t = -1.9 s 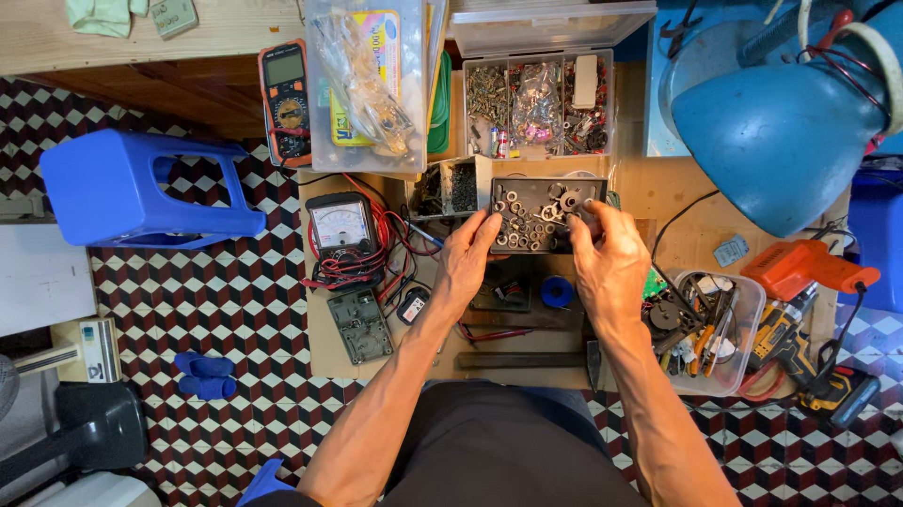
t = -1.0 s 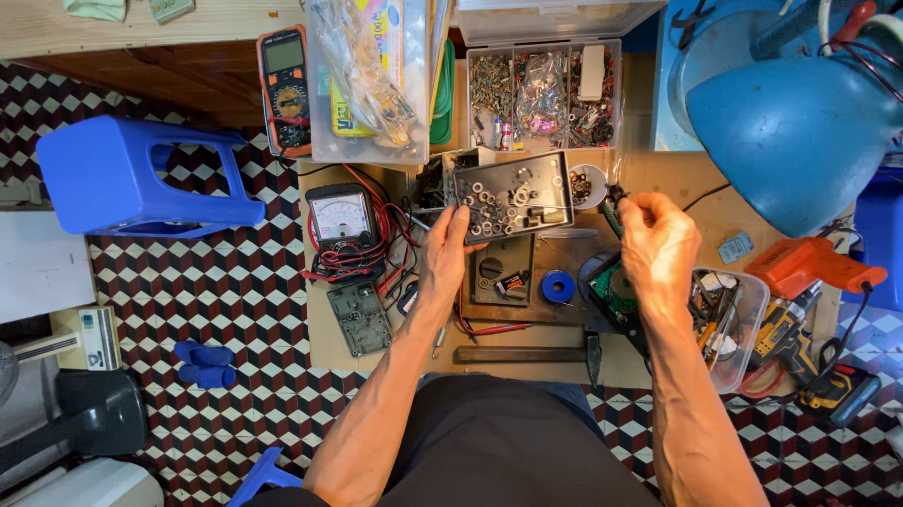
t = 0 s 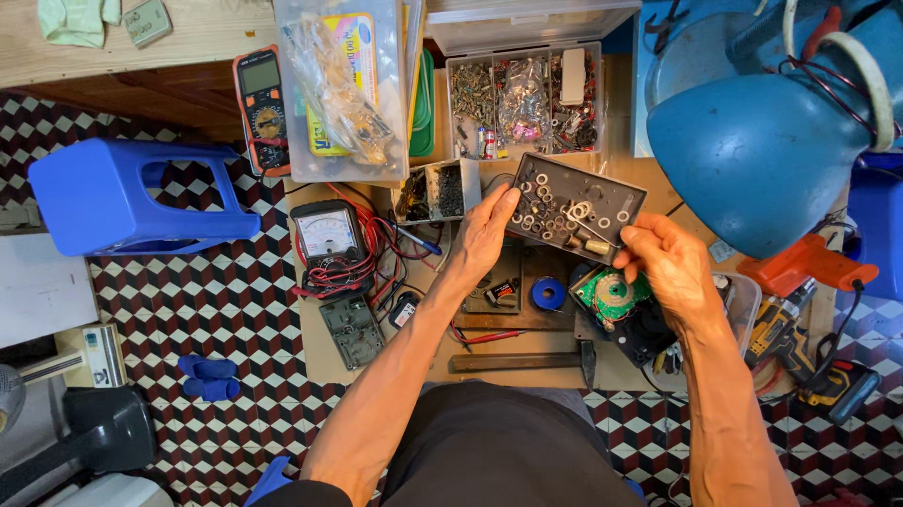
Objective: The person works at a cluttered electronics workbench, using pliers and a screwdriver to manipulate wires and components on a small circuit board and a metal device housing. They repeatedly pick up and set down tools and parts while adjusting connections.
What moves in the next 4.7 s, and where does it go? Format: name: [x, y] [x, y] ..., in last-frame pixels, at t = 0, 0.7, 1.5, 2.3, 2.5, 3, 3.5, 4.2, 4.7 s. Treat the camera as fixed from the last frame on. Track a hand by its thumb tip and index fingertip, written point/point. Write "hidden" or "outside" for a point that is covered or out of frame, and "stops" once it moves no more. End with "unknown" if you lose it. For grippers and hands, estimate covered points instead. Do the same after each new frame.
black plastic tray: [576, 208] [585, 207] [599, 218] [604, 249] [604, 253] [603, 254] [625, 262] [639, 255] [643, 257]
bunch of metal washers and nuts: [553, 214] [562, 211] [575, 219] [582, 235] [576, 235] [572, 238] [587, 242] [602, 229] [608, 234]
left hand: [513, 193]/[516, 188] [519, 182]/[527, 164] [532, 187]/[548, 174] [548, 167]/[581, 174] [555, 171]/[586, 178] [560, 175]/[586, 180] [564, 171]/[599, 180] [574, 169]/[611, 177] [586, 172]/[621, 181]
right hand: [628, 232]/[619, 225] [638, 232]/[628, 222] [615, 279]/[685, 195] [602, 311]/[670, 241] [601, 317]/[670, 245] [604, 315]/[674, 241] [653, 292]/[642, 285] [653, 294]/[659, 299] [661, 292]/[669, 303]

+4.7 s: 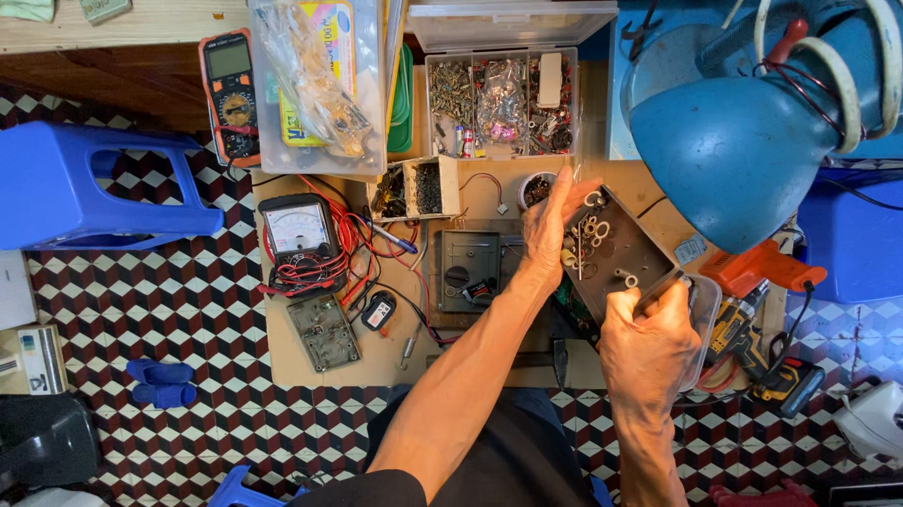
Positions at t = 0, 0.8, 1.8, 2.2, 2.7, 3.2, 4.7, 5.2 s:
black plastic tray: [617, 256] [600, 249] [603, 241] [599, 233] [589, 225] [591, 226] [593, 224] [634, 267]
bunch of metal washers and nuts: [583, 234] [570, 223] [574, 223] [567, 221] [563, 216] [564, 221] [559, 220] [513, 195]
left hand: [563, 173]/[594, 183] [553, 172]/[585, 180] [557, 174]/[587, 179] [542, 175]/[577, 177] [547, 173]/[580, 175] [550, 180]/[578, 183] [547, 180]/[574, 186] [495, 156]/[522, 159]
right hand: [633, 290]/[641, 300] [606, 278]/[619, 279] [606, 274]/[628, 250] [600, 266]/[622, 245] [594, 267]/[618, 231] [598, 273]/[618, 229] [605, 270]/[621, 224] [643, 310]/[669, 285]

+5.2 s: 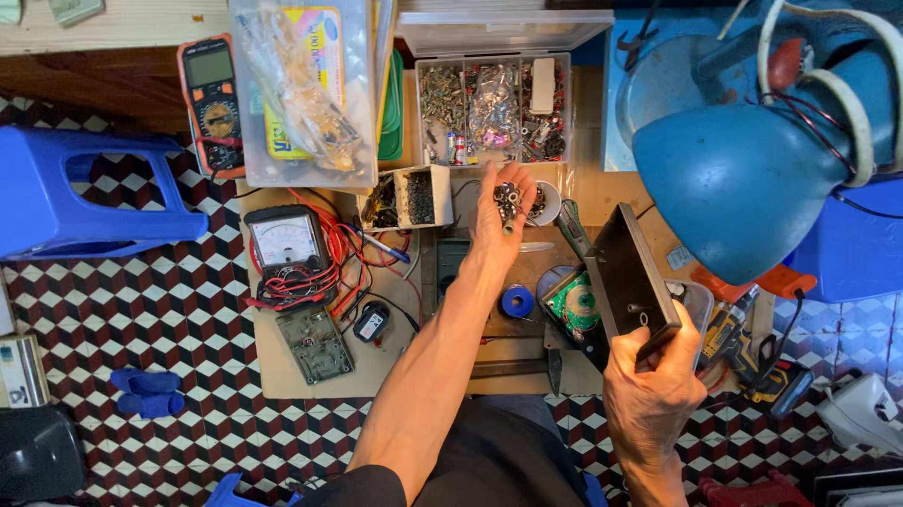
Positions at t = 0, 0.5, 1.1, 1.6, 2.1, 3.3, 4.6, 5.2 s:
black plastic tray: [631, 282] [649, 297] [656, 315] [658, 322] [646, 304] [467, 362] [408, 282] [398, 288]
bunch of metal washers and nuts: [506, 203] [518, 186] [530, 196] [532, 203] stops
gray multimeter front housing: [315, 344] [315, 344] [315, 344] [315, 344] [315, 344] [315, 344] [343, 373] [441, 354]
left hand: [487, 164]/[515, 166] [493, 141]/[524, 158] [502, 145]/[539, 177] [501, 150]/[550, 176] [508, 153]/[555, 159] [358, 371]/[352, 361] [386, 400]/[300, 361] [467, 406]/[396, 327]
right hand: [639, 324]/[666, 300] [653, 334]/[684, 312] [655, 340]/[688, 321] [656, 346]/[689, 328] [660, 339]/[664, 323] [496, 374]/[498, 369] [422, 326]/[431, 311] [468, 382]/[456, 345]

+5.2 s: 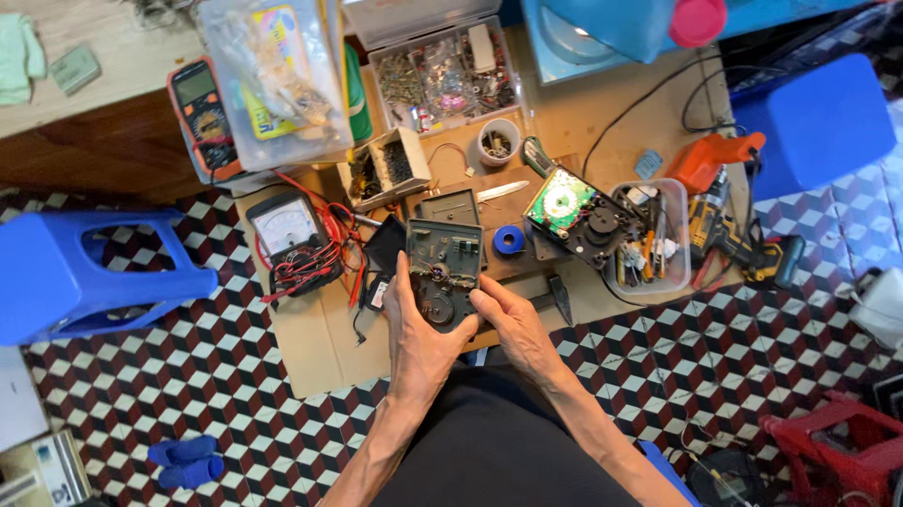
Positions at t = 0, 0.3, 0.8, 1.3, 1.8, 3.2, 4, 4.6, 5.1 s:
gray multimeter front housing: [443, 275] [486, 280] [467, 293] [422, 308] [387, 388] [335, 334] [416, 240] [442, 171] [448, 184]
black housing with green circuit board: [580, 217] [580, 217] [580, 217] [580, 217] [576, 212] [570, 204] [532, 227] [552, 222] [552, 222]
left hand: [479, 317]/[396, 253] [433, 266]/[439, 246] [402, 258]/[482, 238] [349, 321]/[393, 255] [322, 429]/[341, 355] [268, 346]/[321, 293] [349, 213]/[420, 192] [383, 133]/[444, 122] [381, 149]/[445, 136]
right hand: [474, 294]/[458, 274] [527, 297]/[502, 274] [528, 280]/[515, 301] [629, 188]/[635, 161] [573, 226]/[595, 150] [541, 243]/[595, 172] [534, 267]/[544, 192] [584, 216]/[604, 175] [595, 200]/[599, 194]

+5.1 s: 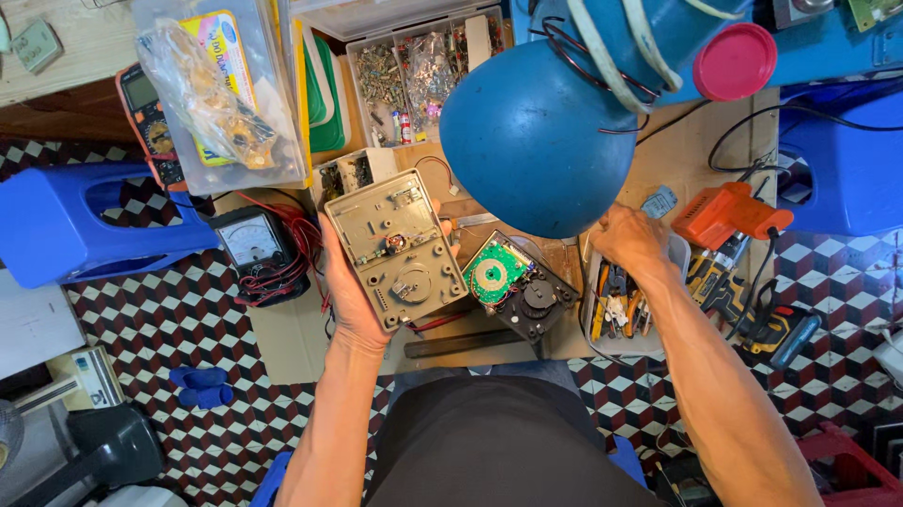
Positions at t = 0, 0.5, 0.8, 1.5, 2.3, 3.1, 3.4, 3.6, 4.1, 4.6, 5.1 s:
gray multimeter front housing: [395, 249] [409, 235] [428, 205] [436, 209] [442, 224] [403, 218] [386, 225] [388, 224] [407, 204] stops
white plastic floss pick: hidden hidden hidden [670, 261] [649, 321] [641, 280] [641, 283] [629, 284] [622, 275] stops
left hand: [316, 215]/[402, 187] [327, 205]/[415, 175] [344, 171]/[436, 142] [355, 169]/[447, 150] [363, 172]/[469, 157] [337, 189]/[415, 165] [314, 197]/[406, 170] [360, 209]/[404, 172] [451, 239]/[343, 155] [454, 242]/[347, 159] [453, 241]/[350, 160]
right hand: [594, 230]/[602, 220] [575, 193]/[589, 184] [575, 211]/[588, 204] [667, 229]/[665, 235] [647, 285]/[644, 273] [624, 272]/[600, 269] [624, 275]/[610, 268] [613, 277]/[604, 269] [618, 270]/[608, 268] [614, 272]/[606, 266] [622, 274]/[614, 265]

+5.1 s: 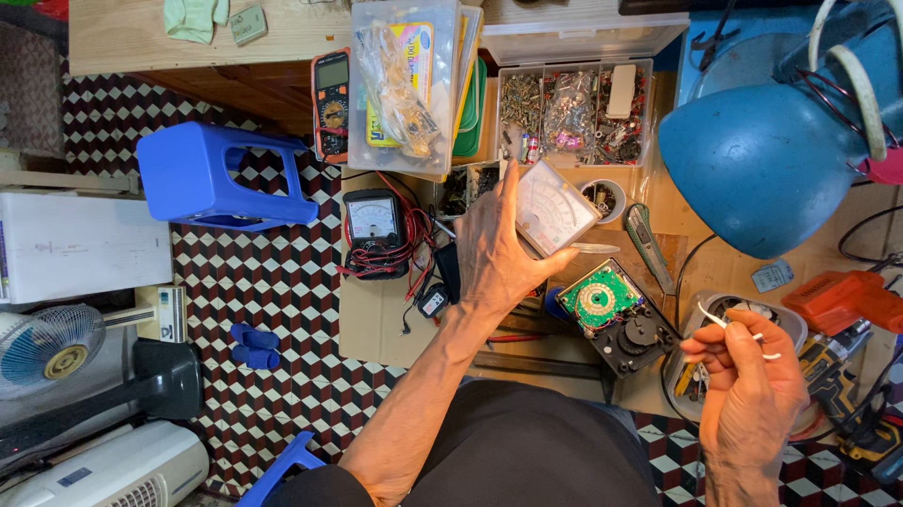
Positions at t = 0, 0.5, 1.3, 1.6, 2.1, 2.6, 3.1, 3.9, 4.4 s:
gray multimeter front housing: [546, 213] [541, 210] [570, 239] [573, 237] [571, 240] stops
white plastic floss pick: [736, 331] [703, 305] [616, 252] [621, 250] [619, 246] [611, 249] stops
left hand: [572, 257]/[509, 163] [547, 222]/[527, 178] [521, 200]/[587, 200] [526, 200]/[586, 202] [525, 204]/[578, 205] stops
right hand: [738, 328]/[730, 318] [714, 320]/[711, 295] [617, 256]/[626, 242] [618, 252]/[627, 239] [618, 249]/[622, 235] [608, 251]/[616, 238] stops

